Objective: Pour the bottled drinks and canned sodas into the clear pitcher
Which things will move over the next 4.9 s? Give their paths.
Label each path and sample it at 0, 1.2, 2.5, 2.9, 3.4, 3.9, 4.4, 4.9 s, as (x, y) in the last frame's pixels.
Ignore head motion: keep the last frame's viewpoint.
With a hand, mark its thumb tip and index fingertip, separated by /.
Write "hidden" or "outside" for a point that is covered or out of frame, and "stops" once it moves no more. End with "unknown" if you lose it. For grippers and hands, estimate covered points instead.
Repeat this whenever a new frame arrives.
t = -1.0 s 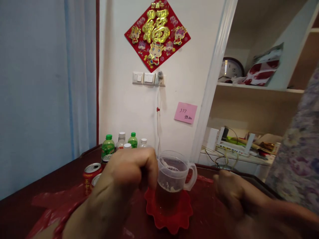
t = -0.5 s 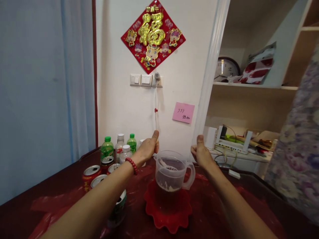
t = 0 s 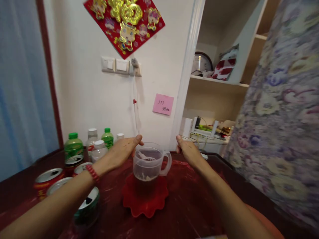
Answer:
clear plastic pitcher: (148, 169) (148, 169) hidden (151, 171) (149, 172) (148, 173) (150, 174) (155, 172)
orange pitcher lid: (263, 222) (241, 191) (128, 149) (127, 153) (133, 156) (134, 158) (130, 159) (125, 160)
right hand: (178, 135)/(182, 152) (240, 184)/(238, 189) (145, 146)/(145, 150) (144, 149)/(143, 152) (146, 153)/(144, 155) (147, 154)/(148, 157) (146, 153)/(149, 156) (142, 155)/(147, 160)

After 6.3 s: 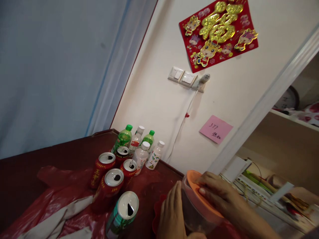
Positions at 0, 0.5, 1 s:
clear plastic pitcher: (196, 210) (192, 208) (193, 203)
orange pitcher lid: (203, 195) (205, 191) (198, 183)
left hand: (198, 238)/(180, 185) (193, 233)/(176, 181) (197, 217)/(174, 175)
right hand: (199, 186)/(200, 195) (213, 182)/(202, 178) (230, 196)/(209, 193)

